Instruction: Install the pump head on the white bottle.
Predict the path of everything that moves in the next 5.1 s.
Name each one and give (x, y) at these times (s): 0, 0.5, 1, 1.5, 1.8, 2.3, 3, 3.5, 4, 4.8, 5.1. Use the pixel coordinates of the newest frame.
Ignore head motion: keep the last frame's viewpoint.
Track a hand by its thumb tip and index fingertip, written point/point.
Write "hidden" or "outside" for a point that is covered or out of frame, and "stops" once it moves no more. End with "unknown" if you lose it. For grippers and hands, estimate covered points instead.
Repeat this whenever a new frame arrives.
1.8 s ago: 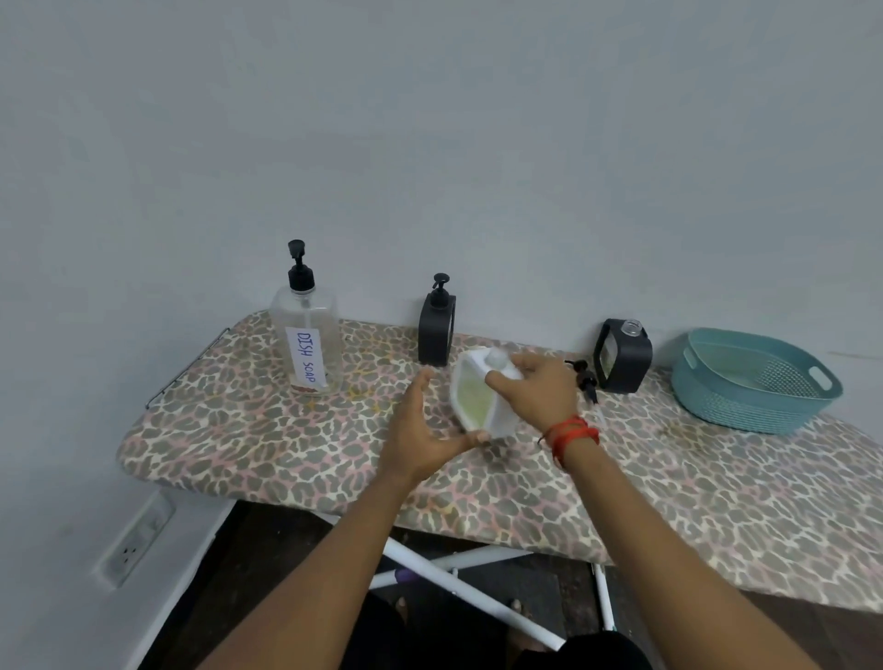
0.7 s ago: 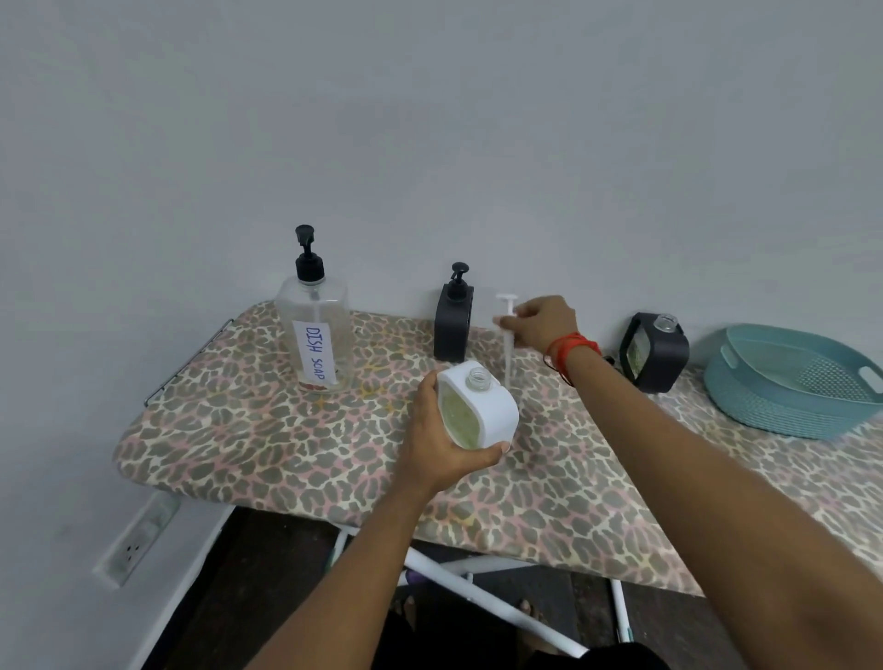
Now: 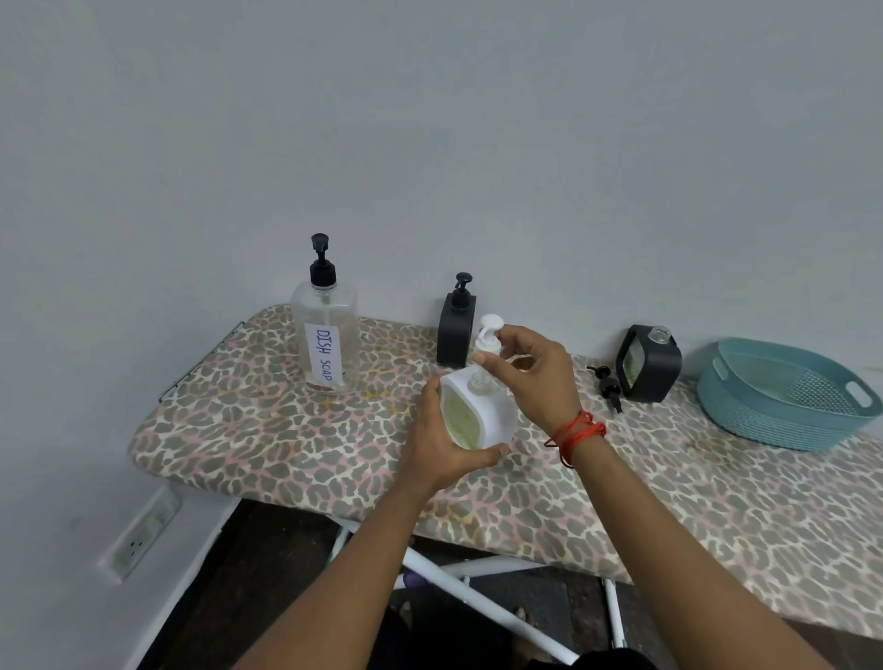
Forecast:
white refill bottle: (477, 410) (483, 405) (557, 386) outside outside outside outside outside (800, 586) (635, 406) (580, 338)
white pump head: (488, 336) (496, 352) (584, 263) outside outside hidden hidden outside hidden (675, 297) (601, 278)
left hand: (508, 448)/(453, 378) (518, 443)/(465, 371) (615, 437)/(532, 308) outside/(708, 145) outside/(744, 122) outside/(733, 170) outside/(752, 244) (871, 556)/(728, 280) (737, 591)/(650, 322) (607, 469)/(527, 341) (505, 434)/(471, 391)
right hand: (476, 355)/(483, 344) (480, 373)/(487, 356) (569, 287)/(587, 249) (739, 63)/(833, 8) outside outside (854, 225)/(870, 208) (760, 224)/(857, 127) outside/(851, 81) (590, 347)/(664, 386) (565, 313)/(588, 333)

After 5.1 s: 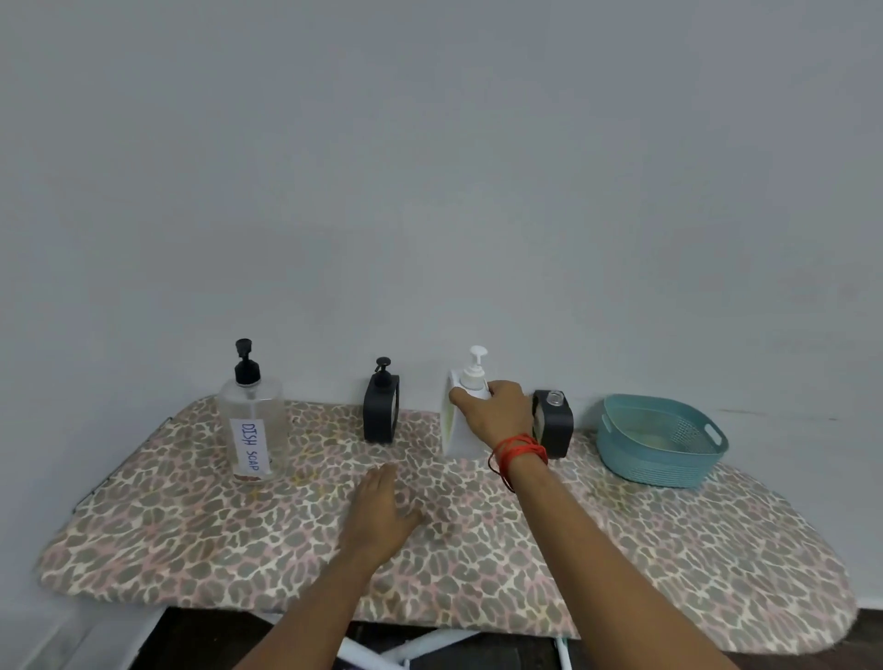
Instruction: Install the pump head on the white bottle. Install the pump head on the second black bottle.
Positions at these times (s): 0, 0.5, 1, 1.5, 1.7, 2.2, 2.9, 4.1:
white refill bottle: (464, 417) (441, 417) stops
white pump head: (475, 367) (447, 379) stops
black refill bottle: (553, 424) (553, 424) (547, 409) (548, 419) (499, 434) (417, 479) (418, 479) (456, 537)
black pump head: (520, 447) (520, 447) (520, 447) (520, 447) (520, 447) (520, 447) (514, 434) (482, 430)
left hand: (425, 504)/(394, 465) (419, 499)/(392, 465) (419, 498)/(393, 466) (423, 500)/(396, 466) (440, 506)/(391, 452) (437, 517)/(399, 443) (444, 513)/(406, 445) (505, 646)/(420, 468)
right hand: (458, 393)/(476, 410) (432, 397)/(444, 406) (528, 396)/(562, 392) (542, 418)/(551, 416) (495, 433)/(504, 426) (403, 488)/(421, 462) (511, 443)/(521, 446) (461, 471)/(465, 418)

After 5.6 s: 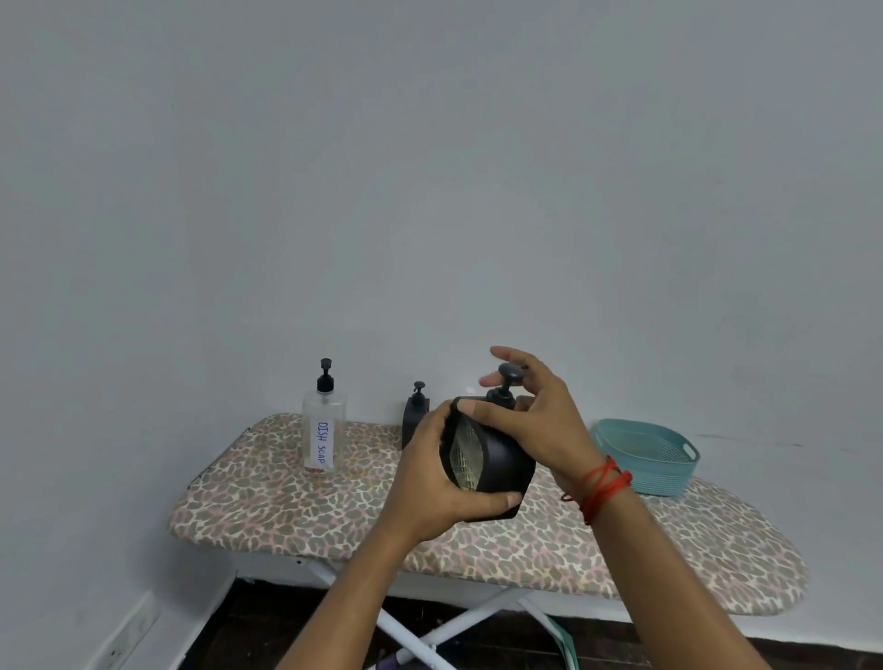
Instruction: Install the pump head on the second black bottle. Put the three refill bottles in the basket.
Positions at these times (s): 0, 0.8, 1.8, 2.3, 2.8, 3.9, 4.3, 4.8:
white refill bottle: (466, 430) (466, 430) (466, 430) (466, 430) (466, 430) (464, 431) (471, 426) (609, 375)
white pump head: (468, 400) (468, 400) (468, 400) (468, 400) (468, 400) (468, 399) (481, 396) (620, 349)
black refill bottle: (487, 457) (488, 454) (526, 467) (622, 396) (616, 435) stops
black pump head: (506, 384) (503, 392) (541, 413) (637, 364) (626, 414) stops
left hand: (517, 489)/(478, 403) (532, 494)/(485, 413) (558, 516)/(514, 437) (577, 512)/(542, 475) (577, 514)/(546, 483) (431, 498)/(408, 466) (441, 495)/(417, 465) (583, 516)/(556, 483)
right hand: (466, 403)/(489, 354) (481, 408)/(512, 370) (522, 447)/(539, 457) (619, 386)/(627, 387) (612, 428)/(620, 436) (453, 414)/(473, 421) (467, 413)/(479, 420) (605, 368)/(620, 371)

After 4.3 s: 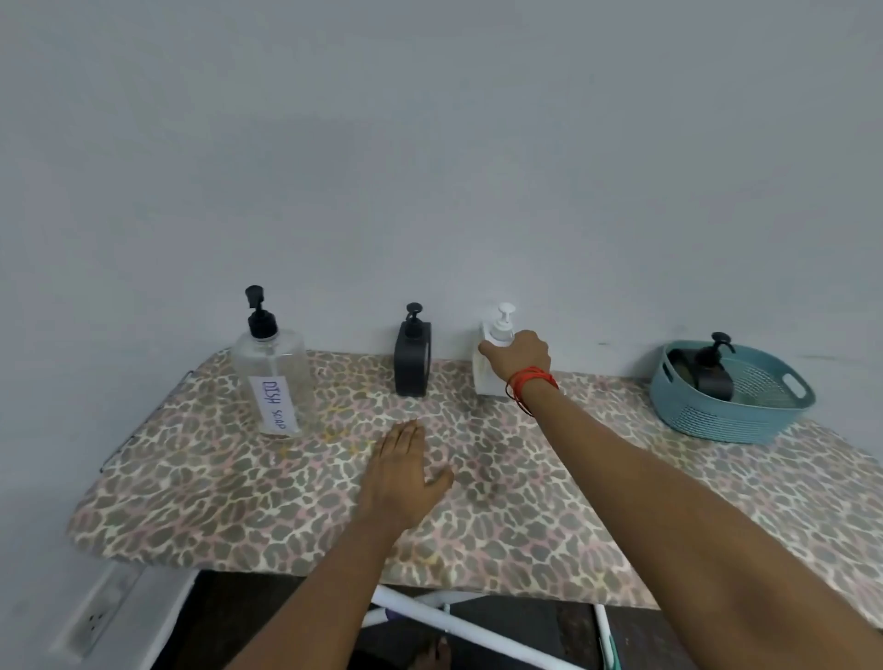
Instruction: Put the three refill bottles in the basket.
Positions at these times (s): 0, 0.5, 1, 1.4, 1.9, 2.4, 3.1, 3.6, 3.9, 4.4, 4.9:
white refill bottle: (490, 363) (713, 290) (751, 367) (735, 376) (736, 375) (745, 385) stops
white pump head: (504, 321) (738, 246) (769, 330) (739, 347) (739, 352) stops
black refill bottle: (413, 358) (413, 358) (413, 358) (413, 358) (413, 358) (413, 358) (412, 357) (524, 339) (714, 294) (802, 360) (767, 381)
left hand: (450, 463)/(417, 417) (647, 486)/(607, 435) (651, 488)/(612, 436) (652, 487)/(613, 437) (653, 487)/(613, 437) (518, 474)/(486, 429) (416, 460)/(387, 422) (511, 464)/(480, 422) (645, 478)/(605, 429) (657, 483)/(618, 435) (660, 486)/(621, 440)
right hand: (484, 347)/(502, 356) (711, 280)/(731, 282) (743, 356)/(763, 362) (720, 366)/(746, 389) (713, 386)/(751, 393) (625, 376)/(634, 372) (392, 346)/(417, 342) (513, 331)/(531, 327) (709, 282)/(726, 277) (795, 345)/(811, 346) (746, 372)/(760, 380)

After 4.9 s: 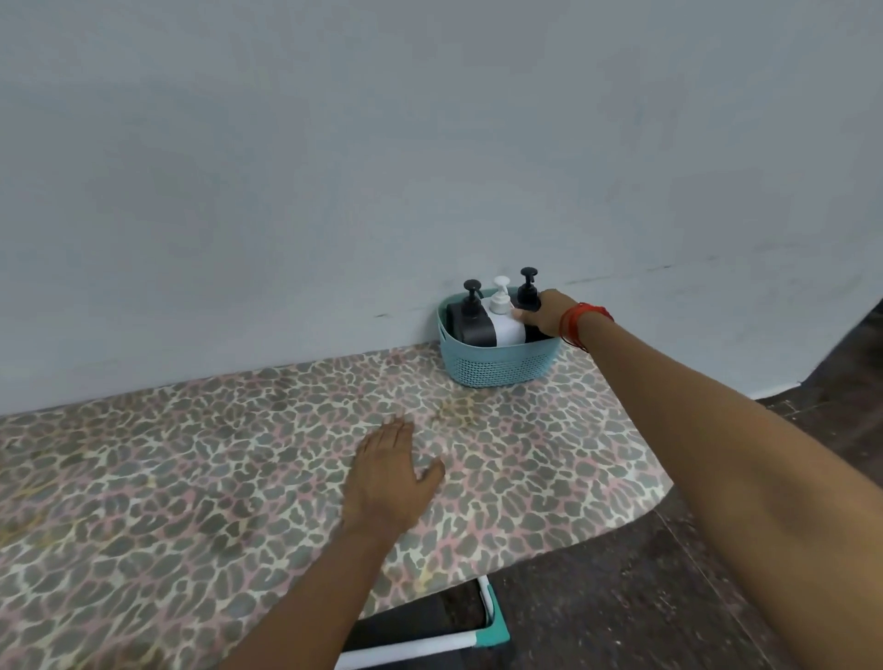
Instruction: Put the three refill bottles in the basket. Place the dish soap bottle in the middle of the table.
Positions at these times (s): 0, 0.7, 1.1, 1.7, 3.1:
clear dish soap bottle: outside outside outside outside (259, 373)
left hand: (441, 453)/(407, 414) (506, 342)/(476, 297) (503, 342)/(476, 288) (253, 448)/(234, 406) (247, 444)/(226, 409)
right hand: (509, 312)/(528, 316) (513, 320)/(540, 314) (510, 319)/(547, 309) (334, 403)/(346, 399) (288, 422)/(280, 386)

